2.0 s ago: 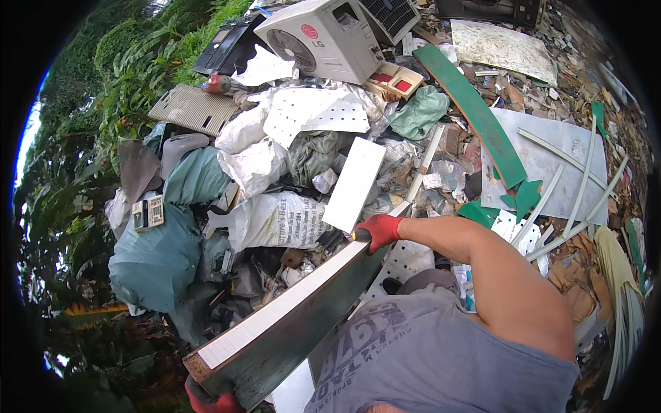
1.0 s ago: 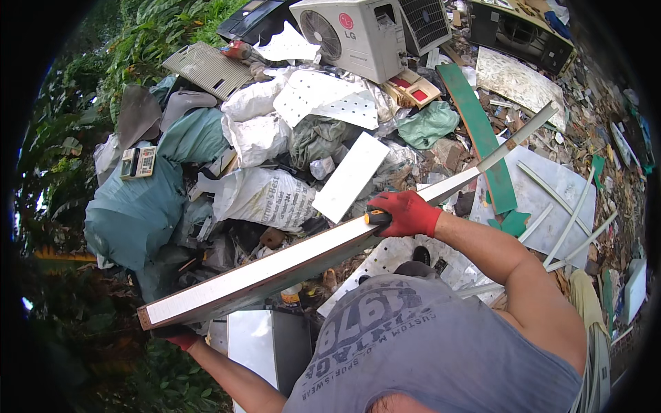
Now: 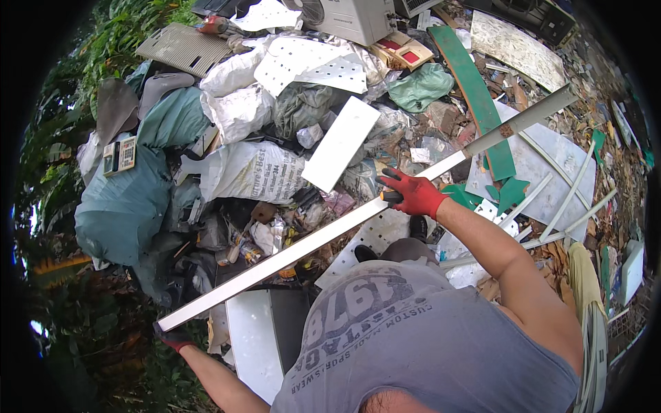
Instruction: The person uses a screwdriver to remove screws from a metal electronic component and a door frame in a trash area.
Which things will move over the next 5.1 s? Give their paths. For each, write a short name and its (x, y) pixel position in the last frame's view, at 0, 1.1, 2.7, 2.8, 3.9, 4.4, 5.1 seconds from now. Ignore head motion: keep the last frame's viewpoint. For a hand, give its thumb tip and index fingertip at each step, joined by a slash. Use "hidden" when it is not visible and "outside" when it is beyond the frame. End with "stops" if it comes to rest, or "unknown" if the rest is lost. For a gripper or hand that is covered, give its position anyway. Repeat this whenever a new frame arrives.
green door panel with white metal frame: (336, 229) (341, 226) (333, 194) (325, 197) (212, 256) (211, 248) (202, 270)
black and orange screwdriver: (393, 197) (359, 219) (331, 125) (303, 119) (279, 148) (276, 141) (245, 134)
left hand: (152, 323)/(159, 317) (324, 246)/(320, 225) (305, 202)/(292, 174) (290, 204)/(276, 174) (171, 281)/(163, 272) (165, 270)/(159, 262) (166, 300)/(174, 282)
right hand: (396, 209)/(383, 178) (366, 224)/(359, 208) (330, 159)/(322, 131) (304, 159)/(298, 128) (289, 179)/(241, 135) (295, 175)/(265, 146) (283, 185)/(226, 137)

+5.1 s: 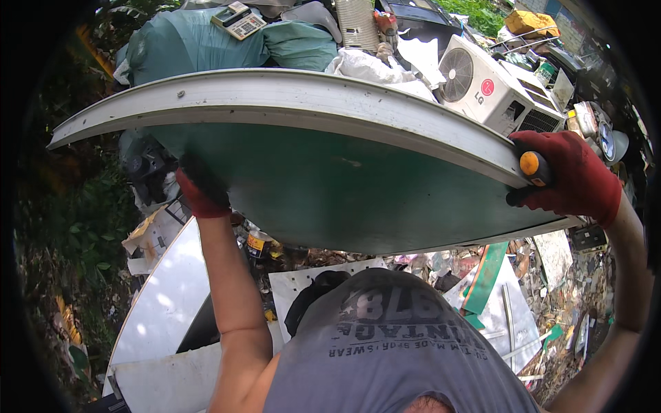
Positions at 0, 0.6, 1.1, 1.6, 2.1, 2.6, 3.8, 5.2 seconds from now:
green door panel with white metal frame: (336, 176) (371, 187) (408, 206) (440, 217) (440, 223) (439, 234) (443, 214) (427, 219)
black and orange screwdriver: (535, 170) (453, 117) (629, 151) (621, 168) (612, 190) (596, 196) (579, 161) (565, 153)
left hand: (191, 159)/(210, 154) (212, 191)/(191, 169) (418, 194)/(430, 136) (548, 167)/(541, 164) (555, 208)/(558, 204) (548, 218)/(543, 218) (545, 196)/(544, 192) (558, 189)/(559, 181)
right hand: (518, 202)/(512, 152) (439, 147)/(437, 120) unknown

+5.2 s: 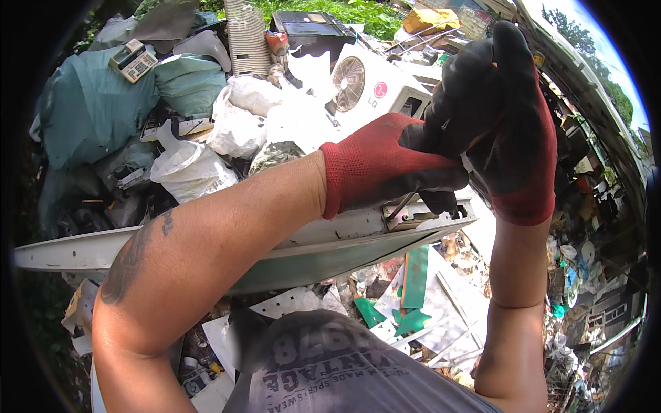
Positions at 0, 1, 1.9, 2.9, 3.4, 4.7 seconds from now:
green door panel with white metal frame: (299, 260) (320, 281) (322, 290) (322, 290) (322, 290) (308, 290)
black and orange screwdriver: (454, 145) (483, 161) (511, 193) (483, 169) (481, 172) (490, 184)
left hand: (456, 189)/(459, 176) (467, 205)/(475, 193) (471, 223)/(489, 184) (475, 199)/(478, 150) (462, 210)/(461, 167) (405, 242)/(438, 217)
right hand: (536, 67)/(499, 83) (570, 69)/(544, 131) (551, 233)/(521, 141) (516, 179)/(495, 108) (528, 178)/(496, 90) (522, 182)/(518, 144)

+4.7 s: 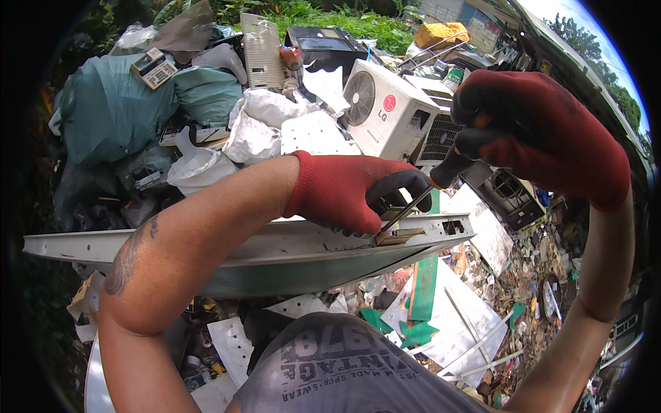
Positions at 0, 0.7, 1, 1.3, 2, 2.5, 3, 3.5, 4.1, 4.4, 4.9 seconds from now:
green door panel with white metal frame: (294, 268) (293, 256) (296, 253) (314, 257) (333, 256) (326, 257) (325, 257) (325, 262) (324, 267) (334, 260) (308, 267)
black and orange screwdriver: (454, 165) (470, 144) (502, 172) (487, 201) (486, 203) (456, 178) (463, 172) (458, 180) (458, 167) (478, 152) (457, 147)
brass-coloured metal bracket: (395, 234) (395, 234) (389, 221) (387, 232) (399, 237) (388, 232) (402, 237) (400, 238) (404, 234) (406, 231) (389, 224)
left hand: (385, 228)/(419, 207) (380, 210)/(424, 172) (380, 241)/(431, 197) (372, 249)/(423, 208) (381, 251)/(436, 212) (372, 251)/(425, 207) (386, 261)/(429, 205) (377, 256)/(429, 205) (403, 246)/(427, 219) (400, 214)/(420, 204) (396, 200)/(407, 199)
right hand: (487, 160)/(479, 125) (526, 149)/(520, 120) (546, 186)/(545, 148) (531, 226)/(538, 190) (530, 219)/(530, 178) (525, 199)/(518, 154) (529, 184)/(515, 141) (531, 171)/(508, 129) (540, 108)/(476, 77) (541, 101)/(461, 78) (497, 73)/(443, 78)

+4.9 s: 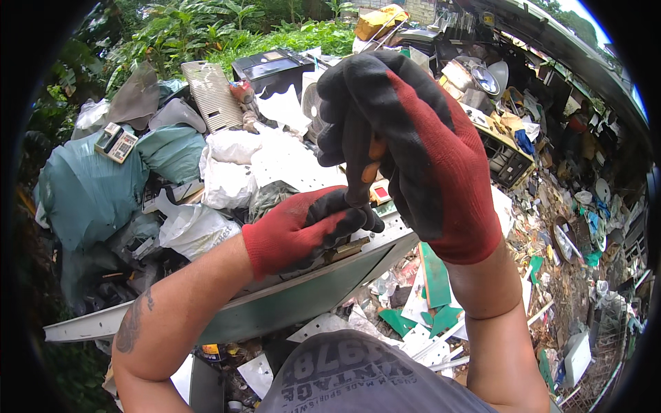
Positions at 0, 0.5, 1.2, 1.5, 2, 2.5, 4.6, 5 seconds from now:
green door panel with white metal frame: (284, 305) (317, 296) (336, 292) (321, 301) (284, 294) (274, 295) (284, 299) (280, 306)
black and orange screwdriver: (362, 165) (379, 160) (364, 113) (370, 154) (357, 148) (364, 163) (363, 175) (365, 173)
brass-coloured metal bracket: (346, 248) (340, 235) (295, 242) (335, 236) (349, 241) (352, 243) (351, 248) (352, 250)
left hand: (349, 221)/(363, 214) (339, 211)/(347, 210) (305, 211)/(315, 187) (333, 208)/(344, 201) (351, 219)/(368, 205) (365, 226)/(375, 213) (372, 222)/(375, 217) (370, 227)/(373, 217)
right hand: (378, 60)/(327, 93) (347, 55)/(345, 115) (341, 52)/(330, 101) (350, 38)/(329, 94) (365, 34)/(337, 98) (398, 40)/(355, 107) (395, 145)/(367, 128) (400, 156)/(360, 134)

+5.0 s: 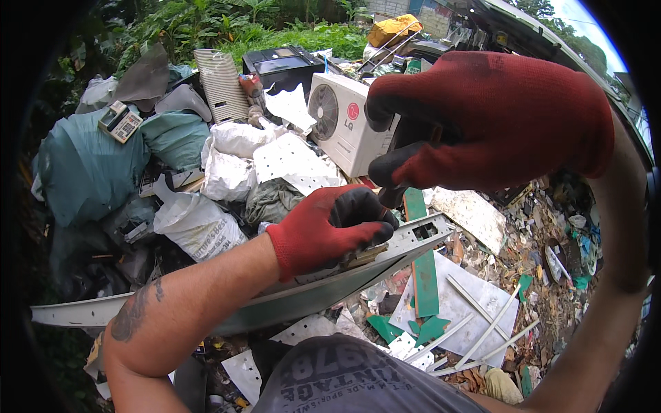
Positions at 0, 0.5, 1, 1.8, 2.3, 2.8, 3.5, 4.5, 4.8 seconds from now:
green door panel with white metal frame: (289, 301) (305, 307) (296, 301) (332, 280) (350, 267) (362, 263) (330, 278) (331, 255) (363, 268)
black and orange screwdriver: (398, 181) (408, 193) (425, 188) (455, 193) (472, 202) (483, 196) (416, 249) (481, 213) (446, 248)
brass-coloured metal bracket: (366, 252) (362, 258) (365, 263) (366, 262) (370, 260) (363, 257) (353, 230) (345, 211) (371, 240)
left hand: (386, 232)/(388, 223) (385, 232)/(379, 225) (388, 246)/(388, 230) (358, 286)/(387, 226) (366, 285)/(392, 221) (356, 277)/(392, 216) (348, 253)/(374, 188) (336, 232)/(363, 176) (353, 261)/(391, 207)
right hand: (431, 169)/(397, 143) (423, 168)/(400, 139) (404, 248)/(399, 155) (404, 235)/(425, 166) (465, 210)/(470, 179) (483, 197)/(467, 175) (429, 257)/(424, 228) (440, 241)/(436, 221) (428, 253)/(410, 247)

